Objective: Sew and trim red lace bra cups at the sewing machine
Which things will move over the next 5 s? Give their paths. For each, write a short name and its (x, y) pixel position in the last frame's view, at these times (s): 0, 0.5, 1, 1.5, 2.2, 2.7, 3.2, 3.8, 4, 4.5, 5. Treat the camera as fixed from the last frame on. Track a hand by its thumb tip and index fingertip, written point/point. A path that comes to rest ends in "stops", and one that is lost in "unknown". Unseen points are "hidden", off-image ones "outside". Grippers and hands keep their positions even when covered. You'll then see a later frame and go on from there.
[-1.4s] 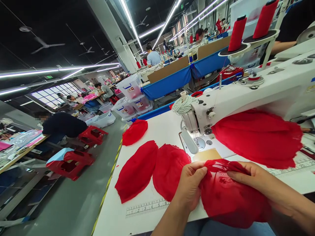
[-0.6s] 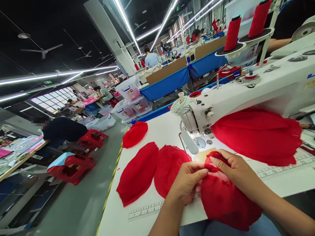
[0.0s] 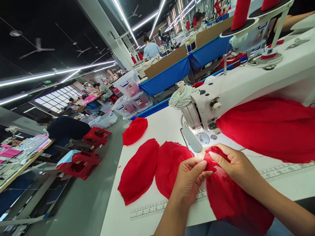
red lace bra cup: (232, 193) (230, 188) (230, 186) (229, 185) (230, 189) (233, 193) (228, 196) (225, 194) (231, 195) (223, 193) (221, 191)
left hand: (210, 162)/(207, 165) (210, 160)/(208, 163) (210, 159)/(207, 161) (210, 161)/(206, 162) (210, 160)/(207, 168) (210, 162)/(208, 166) (202, 158)/(202, 170) (198, 158)/(196, 166) (203, 162)/(213, 164) (192, 152)/(191, 156) (194, 157)/(196, 161)
right hand: (210, 152)/(209, 157) (211, 152)/(212, 159) (211, 151)/(214, 160) (210, 151)/(211, 159) (210, 151)/(205, 154) (214, 167)/(214, 170) (209, 172)/(214, 180) (216, 177)/(208, 176) (219, 182)/(213, 178) (221, 191)/(214, 191) (214, 169)/(206, 170)

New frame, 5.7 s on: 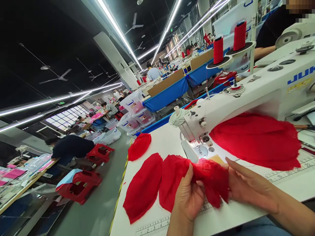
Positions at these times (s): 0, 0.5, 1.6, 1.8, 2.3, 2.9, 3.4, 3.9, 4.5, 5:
red lace bra cup: (211, 180) (200, 175) (204, 176) (204, 176) (205, 182) (202, 175) (202, 174) (202, 173) (220, 191) (218, 191)
left hand: (194, 165)/(197, 165) (184, 162)/(187, 162) (182, 162)/(184, 160) (182, 163)/(183, 162) (180, 163)/(181, 163) (181, 164)/(181, 167) (180, 164)/(180, 170) (181, 163)/(181, 168) (206, 169)/(212, 172) (204, 171)/(208, 172)
right hand: (222, 160)/(214, 169) (208, 176)/(203, 163) unknown

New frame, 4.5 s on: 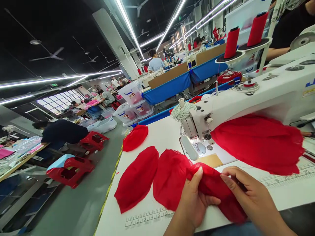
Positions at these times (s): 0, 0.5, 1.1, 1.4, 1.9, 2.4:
red lace bra cup: (218, 190) (216, 190) (213, 187) (213, 187) (218, 190) (216, 183)
left hand: (205, 167)/(210, 170) (203, 169)/(206, 170) (200, 166)/(199, 167) (196, 166)/(196, 167) (207, 168)/(205, 169) (206, 167)/(202, 164)
right hand: (222, 175)/(221, 181) (219, 179)/(220, 182) (218, 179)/(220, 189) (221, 181)/(228, 196) (221, 176)/(221, 185) (223, 177)/(219, 173)

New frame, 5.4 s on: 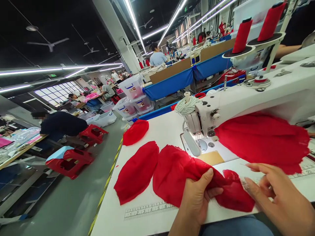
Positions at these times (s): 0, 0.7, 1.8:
red lace bra cup: (221, 185) (230, 201) (204, 173)
left hand: (214, 168)/(213, 170) (212, 166)/(213, 175) (184, 154)/(190, 157)

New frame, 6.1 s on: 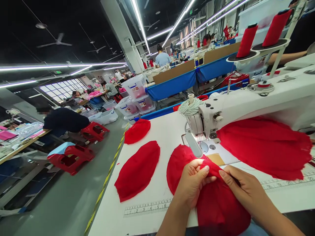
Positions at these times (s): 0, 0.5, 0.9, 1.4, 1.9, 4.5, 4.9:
red lace bra cup: (220, 202) (222, 193) (221, 193) (220, 193) (220, 189) (262, 192) (313, 183)
left hand: (211, 164)/(210, 168) (210, 162)/(209, 168) (210, 163)/(211, 168) (209, 163)/(210, 165) (207, 162)/(207, 168) (268, 175)/(264, 177) (250, 146)/(250, 144)
right hand: (219, 172)/(227, 187) (218, 165)/(215, 162) (209, 163)/(207, 167) (208, 161)/(207, 165) (209, 160)/(209, 168) unknown

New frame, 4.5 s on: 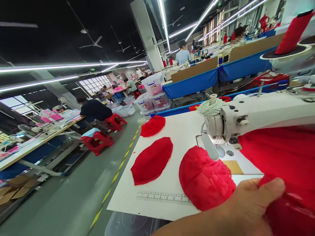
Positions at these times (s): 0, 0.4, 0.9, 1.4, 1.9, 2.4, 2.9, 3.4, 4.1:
red lace bra cup: (290, 206) outside (301, 166) (300, 163) stops
red lace bra cup: (206, 180) (206, 180) (206, 180) (206, 174) (212, 200) (222, 192) (218, 187) (214, 183) (218, 186)
left hand: (302, 192)/(295, 195) (281, 157)/(281, 156) unknown

